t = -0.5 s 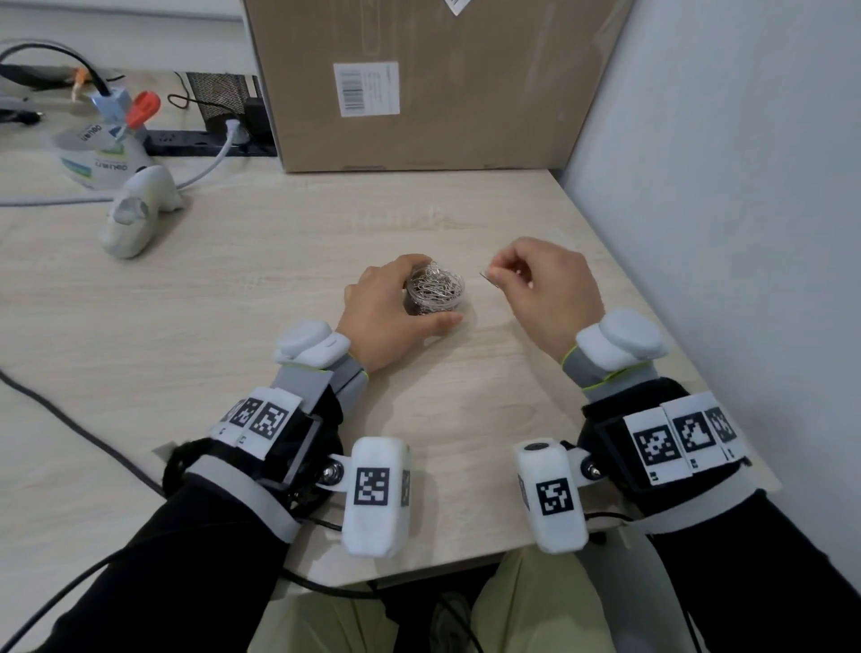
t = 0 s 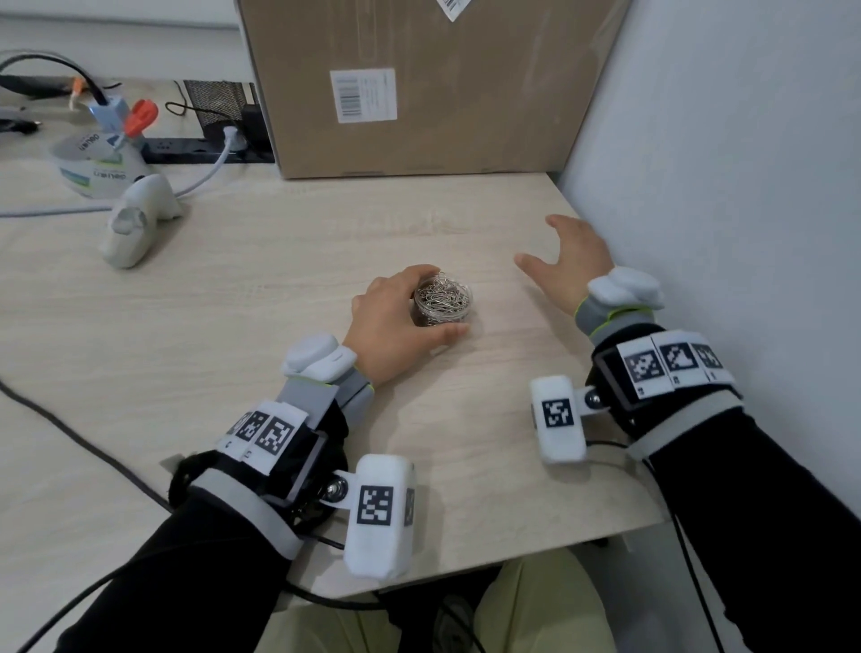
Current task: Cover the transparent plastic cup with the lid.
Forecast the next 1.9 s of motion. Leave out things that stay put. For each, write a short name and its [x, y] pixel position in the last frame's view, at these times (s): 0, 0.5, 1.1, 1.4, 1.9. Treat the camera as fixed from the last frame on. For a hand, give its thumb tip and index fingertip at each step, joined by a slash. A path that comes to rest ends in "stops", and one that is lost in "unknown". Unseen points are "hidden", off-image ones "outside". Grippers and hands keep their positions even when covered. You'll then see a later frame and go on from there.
transparent plastic cup of paper clips: [441, 303] [441, 301] [431, 294] [426, 293] [425, 285]
left hand: [473, 325]/[443, 275] [469, 324]/[440, 272] [457, 318]/[439, 267] [455, 315]/[417, 246] [456, 311]/[419, 245]
right hand: [517, 254]/[546, 221] [525, 267]/[539, 245] [443, 299]/[436, 253] [419, 297]/[430, 263] [414, 287]/[440, 264]

